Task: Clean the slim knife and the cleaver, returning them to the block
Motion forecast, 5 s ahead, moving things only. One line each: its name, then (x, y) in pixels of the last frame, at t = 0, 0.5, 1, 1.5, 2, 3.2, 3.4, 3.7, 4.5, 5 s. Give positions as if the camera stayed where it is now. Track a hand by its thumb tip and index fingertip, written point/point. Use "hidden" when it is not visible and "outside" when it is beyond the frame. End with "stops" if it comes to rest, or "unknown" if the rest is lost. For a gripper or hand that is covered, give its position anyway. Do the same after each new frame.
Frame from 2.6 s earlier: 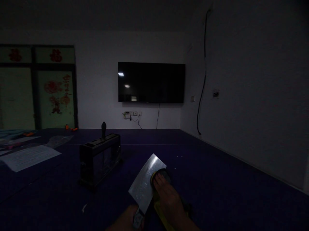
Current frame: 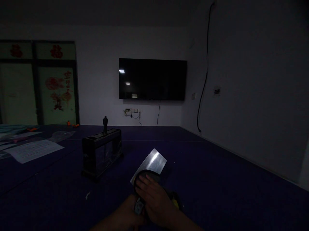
right hand: (148, 201)/(134, 189) (146, 198)/(134, 189) (148, 198)/(133, 186) (148, 199)/(133, 188) (148, 199)/(133, 187) (147, 194)/(136, 182) (147, 195)/(136, 182) (149, 192)/(138, 180) (144, 205)/(132, 192) (143, 206)/(132, 191)

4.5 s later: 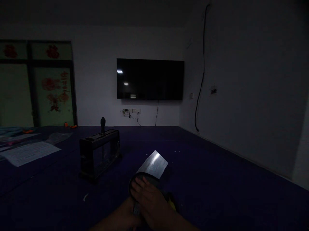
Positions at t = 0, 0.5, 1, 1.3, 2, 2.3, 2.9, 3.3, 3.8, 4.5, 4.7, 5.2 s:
yellow and gray cleaning cloth: (151, 193) (151, 193) (153, 193) (157, 191) (155, 190) (156, 190) (160, 191) (158, 192) (162, 190) stops
left hand: (143, 224)/(148, 202) (145, 224)/(150, 198) (147, 225)/(151, 206) (142, 227)/(143, 213) (142, 227)/(143, 212) (141, 227)/(143, 212) (141, 227)/(142, 213) (140, 226)/(142, 212) (141, 229)/(143, 216) stops
right hand: (141, 204)/(129, 191) (140, 205)/(129, 191) (141, 203)/(130, 188) (145, 190)/(137, 176) (144, 192)/(135, 178) (144, 189)/(137, 175) (148, 182)/(144, 168) (147, 186)/(140, 171) (151, 179)/(147, 165) (154, 174)/(151, 161) (154, 175)/(151, 161) (153, 176)/(149, 163)

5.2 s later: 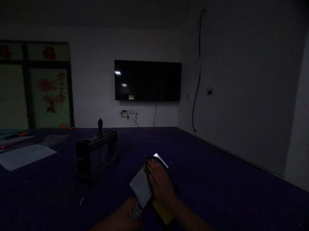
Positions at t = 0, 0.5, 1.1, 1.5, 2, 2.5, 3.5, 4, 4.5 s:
right hand: (151, 177)/(146, 164) (155, 173)/(152, 161) (156, 172)/(153, 159) (153, 177)/(150, 164) (158, 172)/(156, 160) (154, 176)/(150, 163) (155, 175)/(153, 162) (156, 173)/(154, 160) (157, 172)/(157, 160)

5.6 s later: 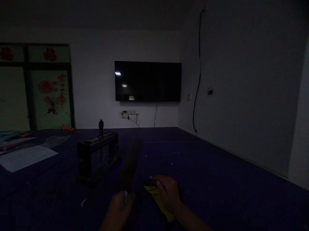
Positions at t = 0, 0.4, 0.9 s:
steel cleaver: (130, 166) (134, 167) (142, 173)
left hand: (135, 195)/(132, 202) (119, 187)/(122, 187) (120, 190)/(123, 188)
right hand: (156, 182)/(151, 182) (163, 174)/(149, 178) (152, 177)/(148, 178)

